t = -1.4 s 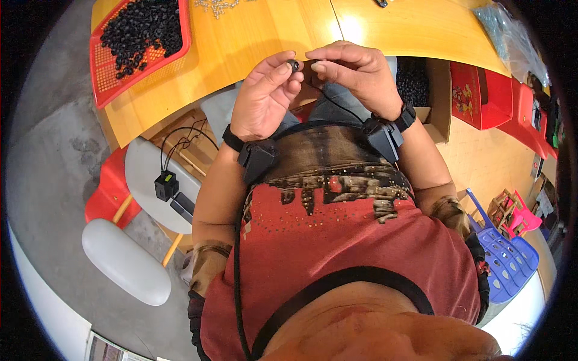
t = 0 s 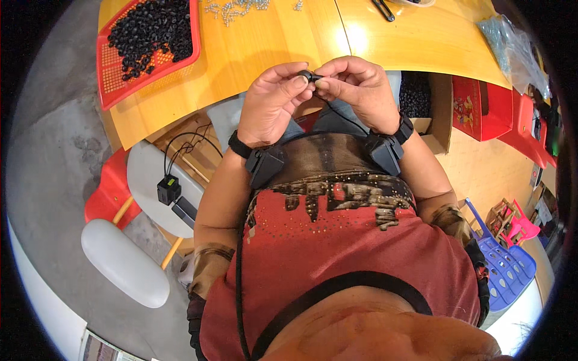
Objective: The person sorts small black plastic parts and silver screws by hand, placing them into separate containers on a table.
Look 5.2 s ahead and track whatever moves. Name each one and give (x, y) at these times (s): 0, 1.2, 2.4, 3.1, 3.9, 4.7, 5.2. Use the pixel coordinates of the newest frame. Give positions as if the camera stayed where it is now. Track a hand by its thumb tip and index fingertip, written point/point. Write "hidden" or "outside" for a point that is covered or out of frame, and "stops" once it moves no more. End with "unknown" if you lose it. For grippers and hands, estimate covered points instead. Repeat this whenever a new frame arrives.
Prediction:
round black plastic cap: (304, 76) (308, 78) (308, 82) (307, 84) (300, 96) (306, 116) (310, 112)
small black plastic insert: (316, 78) (319, 80) (319, 85) (316, 85) (309, 98) hidden hidden
left hand: (296, 80)/(302, 65) (301, 86)/(304, 70) (301, 89)/(305, 71) (303, 92)/(304, 74) (293, 101)/(286, 75) (302, 115)/(306, 90) (306, 107)/(312, 88)
right hand: (324, 83)/(319, 73) (329, 84)/(322, 76) (328, 89)/(321, 80) (323, 93)/(322, 84) (315, 108)/(313, 95) (314, 135)/(291, 115) (313, 131)/(301, 115)

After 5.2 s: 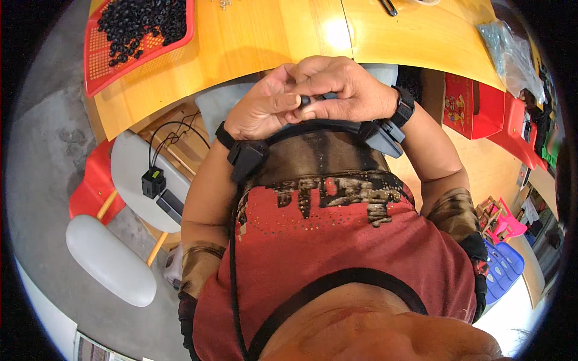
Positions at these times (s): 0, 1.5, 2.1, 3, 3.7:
round black plastic cap: (304, 100) (380, 7) outside hidden hidden
left hand: (302, 95)/(307, 77) (163, 34)/(155, 28) (174, 35)/(165, 26) (181, 37)/(178, 23) outside
right hand: (308, 120)/(296, 103) (371, 11)/(371, 9) outside (319, 27)/(312, 25) (294, 54)/(288, 47)

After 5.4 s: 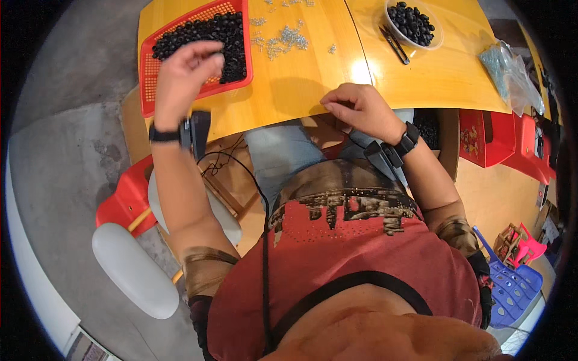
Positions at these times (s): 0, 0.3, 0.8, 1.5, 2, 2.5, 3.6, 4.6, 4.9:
round black plastic cap: hidden (286, 112) (314, 108) (311, 105) (315, 101) (313, 100) (303, 96) stops
left hand: (218, 60)/(218, 47) (286, 118)/(285, 104) (308, 115)/(308, 103) (299, 104)/(305, 93) (297, 95)/(313, 97) (302, 100)/(313, 100) (295, 98)/(303, 91) stops
right hand: (329, 112)/(325, 108) (310, 112)/(300, 99) (324, 112)/(318, 101) (318, 114)/(315, 99) (321, 110)/(318, 97) (320, 108)/(317, 95) (343, 44)/(349, 43) (345, 33)/(344, 26) (341, 34)/(339, 29)

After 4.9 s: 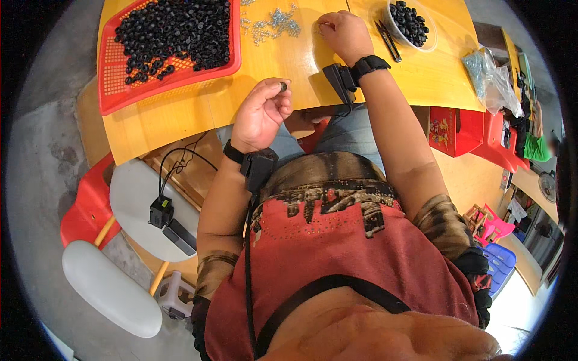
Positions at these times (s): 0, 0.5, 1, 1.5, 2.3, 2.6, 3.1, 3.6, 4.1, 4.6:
round black plastic cap: (284, 87) (281, 86) (291, 93) (297, 98) (283, 95) (242, 94) (222, 94) (226, 92) (229, 92) hidden
small silver screw: hidden (313, 56) (300, 96) (294, 95) (285, 95) (243, 94) (223, 92) (226, 91) (230, 91) hidden
left hand: (273, 86)/(283, 83) (273, 91)/(283, 77) (282, 95)/(293, 82) (286, 99)/(296, 87) (271, 97)/(283, 84) (232, 99)/(243, 83) (210, 98)/(220, 82) (215, 96)/(224, 80) (218, 97)/(227, 83) unknown
right hand: (323, 25)/(321, 20) (318, 57)/(317, 55) (308, 98)/(306, 89) (313, 103)/(307, 94) (303, 99)/(300, 90) (264, 48)/(264, 43) (214, 33)/(208, 28) (227, 34)/(225, 31) (228, 36)/(226, 38) (216, 41)/(213, 37)

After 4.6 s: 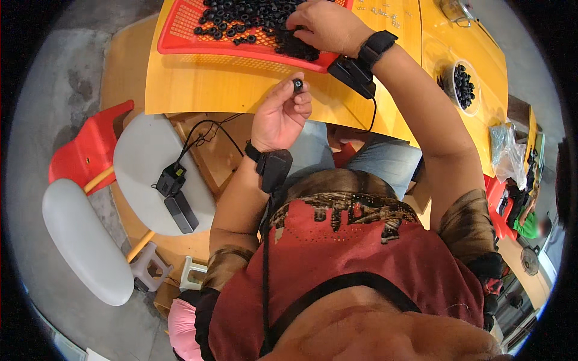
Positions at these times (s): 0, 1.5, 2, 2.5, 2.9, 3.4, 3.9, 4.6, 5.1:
round black plastic cap: hidden (334, 103) (334, 97) (334, 92) (344, 101) (349, 105) (352, 108) (357, 112) (360, 113)
small silver screw: hidden (335, 103) (335, 96) (335, 92) (346, 102) (351, 106) hidden hidden hidden
small black plastic insert: hidden (354, 147) (358, 133) (362, 119) (365, 106) (368, 110) (364, 112) (364, 117) (366, 119)
right hand: (303, 34)/(299, 29) (359, 148)/(354, 140) (344, 118)/(343, 107) (342, 116)/(343, 104) (363, 113)/(363, 101) (372, 116)/(366, 104) (366, 120)/(366, 110) (367, 124)/(371, 113) (371, 124)/(369, 114)

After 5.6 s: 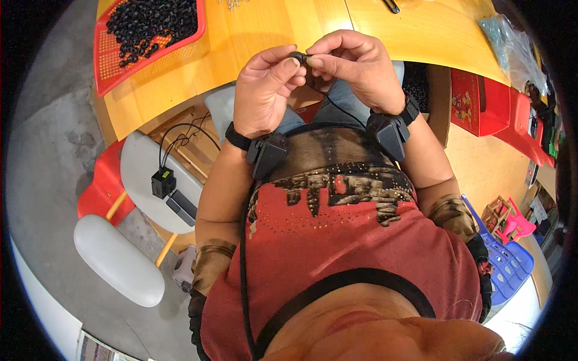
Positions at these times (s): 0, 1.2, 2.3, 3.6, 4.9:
round black plastic cap: (296, 58) (309, 64) (310, 68) (316, 87) (308, 120)
small black plastic insert: (305, 60) (318, 67) (318, 73) (325, 86) hidden
left hand: (286, 63)/(290, 48) (303, 76)/(300, 55) (299, 74)/(301, 55) (309, 89)/(303, 58) (308, 121)/(307, 89)
right hand: (318, 62)/(312, 54) (327, 74)/(327, 67) (328, 79)/(326, 72) (323, 107)/(307, 88) (317, 140)/(294, 111)

